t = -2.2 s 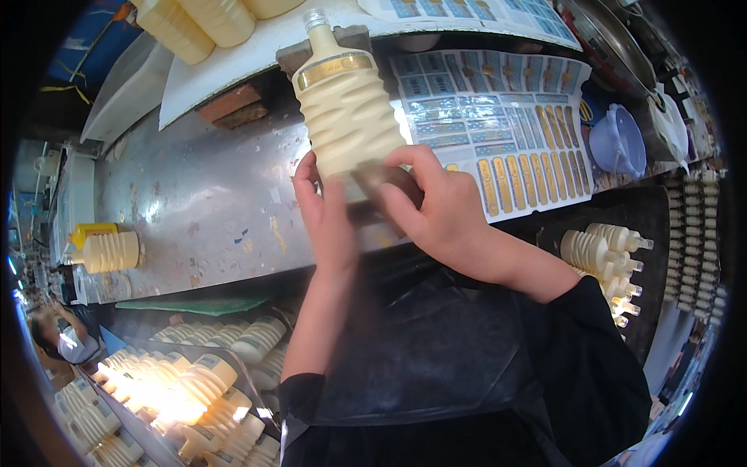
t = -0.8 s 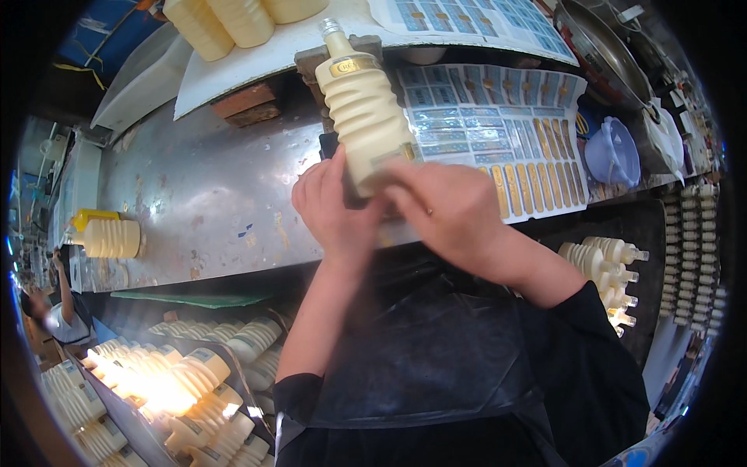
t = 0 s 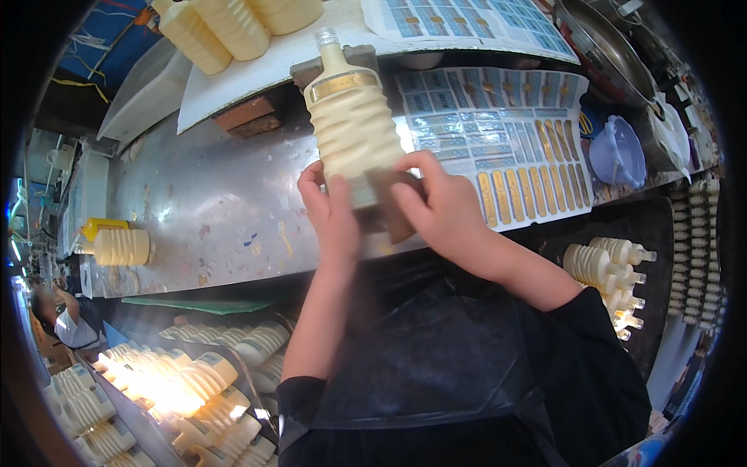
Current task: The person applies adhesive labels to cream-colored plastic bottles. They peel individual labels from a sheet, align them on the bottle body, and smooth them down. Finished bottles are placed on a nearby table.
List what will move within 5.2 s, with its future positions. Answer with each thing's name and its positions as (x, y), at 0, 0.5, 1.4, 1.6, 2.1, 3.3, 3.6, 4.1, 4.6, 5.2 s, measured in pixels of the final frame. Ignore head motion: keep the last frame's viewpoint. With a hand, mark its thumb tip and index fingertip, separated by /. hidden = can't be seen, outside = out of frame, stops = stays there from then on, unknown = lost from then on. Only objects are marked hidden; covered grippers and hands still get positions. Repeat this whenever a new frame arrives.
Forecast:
cream ribbed bottle: (354, 128) (353, 124) (355, 128) (352, 129) (356, 127) (367, 131) (374, 126) (373, 140) (244, 182) (95, 435)
flat brown scraper: (394, 203) (404, 202) (427, 181) (413, 182) (413, 115) (368, 91) (417, 139) (431, 131) (449, 122) (406, 77)
left hand: (338, 175)/(322, 162) (331, 174)/(324, 159) (323, 177)/(325, 162) (334, 176)/(329, 164) (331, 179)/(332, 164) (377, 202)/(364, 161) (381, 169)/(324, 116) (345, 64)/(337, 77) (162, 214)/(118, 195) unknown
right hand: (404, 185)/(408, 168) (413, 184)/(417, 167) (432, 168)/(435, 152) (420, 168)/(423, 151) (420, 100)/(425, 88) (387, 90)/(377, 78) (387, 94)/(378, 107) (385, 160)/(375, 106) (395, 66)/(373, 82) (358, 40)/(346, 56)

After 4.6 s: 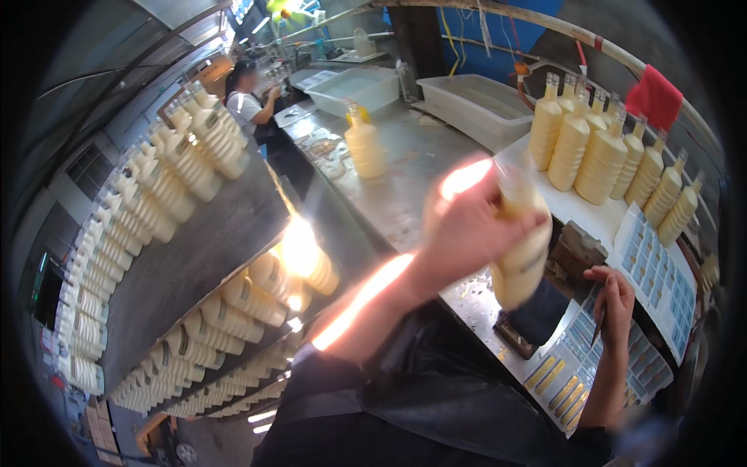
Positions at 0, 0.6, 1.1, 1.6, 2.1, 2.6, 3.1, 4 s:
cream ribbed bottle: (521, 243) (212, 156) (217, 159) (207, 170) hidden hidden hidden hidden
cream ribbed bottle: (365, 147) (365, 147) (365, 147) (365, 147) (364, 155) (480, 189) (552, 290) (538, 289)
flat brown scraper: (600, 325) (604, 285) (596, 291) (572, 297) (593, 355) (552, 325) (559, 350) hidden
left hand: (531, 219)/(520, 183) (183, 95)/(169, 106) (189, 112)/(173, 119) (349, 79)/(321, 65) (359, 123)/(343, 125) (486, 123)/(473, 124) (562, 283)/(558, 247) (540, 299)/(537, 251)
right hand: (609, 274)/(593, 270) (607, 242)/(594, 243) (598, 253)/(587, 254) (571, 260)/(562, 262) (597, 321)/(588, 324) (550, 286)/(557, 272) (561, 307)/(562, 300) unknown

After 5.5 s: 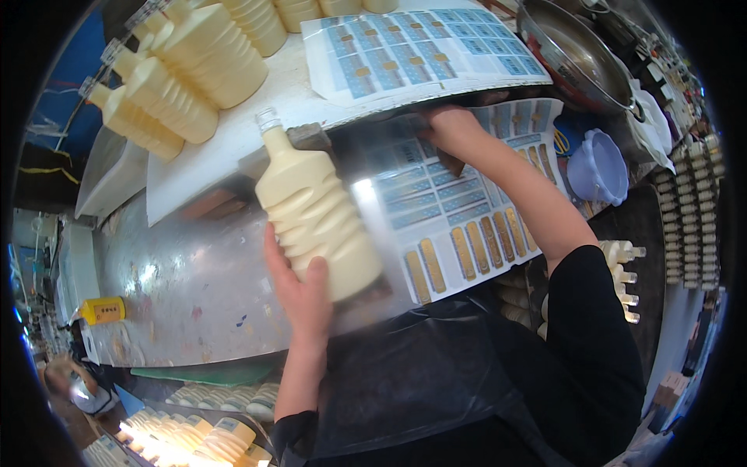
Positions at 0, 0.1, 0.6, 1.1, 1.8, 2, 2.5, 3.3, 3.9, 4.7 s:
flat brown scraper: (451, 160) (447, 154) (454, 162) (463, 212) (470, 304) (454, 316) (405, 235) (364, 228) (378, 213) (368, 223)
gold strip label: (432, 265) (432, 265) (432, 265) (432, 265) (432, 272) (414, 261) (305, 199) (297, 184) stops
left hand: (318, 259)/(269, 224) (319, 259)/(271, 225) (321, 255)/(274, 221) (313, 250)/(268, 224) (426, 283)/(420, 272) (406, 267)/(406, 253) (289, 209)/(282, 193) (267, 192)/(263, 192) (267, 192)/(263, 193) (277, 182)/(263, 176)
right hand: (426, 134)/(418, 113) (423, 129)/(415, 107) (434, 130)/(427, 115) (449, 296)/(444, 286) (436, 265)/(434, 268) (423, 260)/(413, 259) (343, 193)/(342, 203) (321, 174)/(329, 179) (327, 162)/(325, 153) (313, 175)/(317, 161)

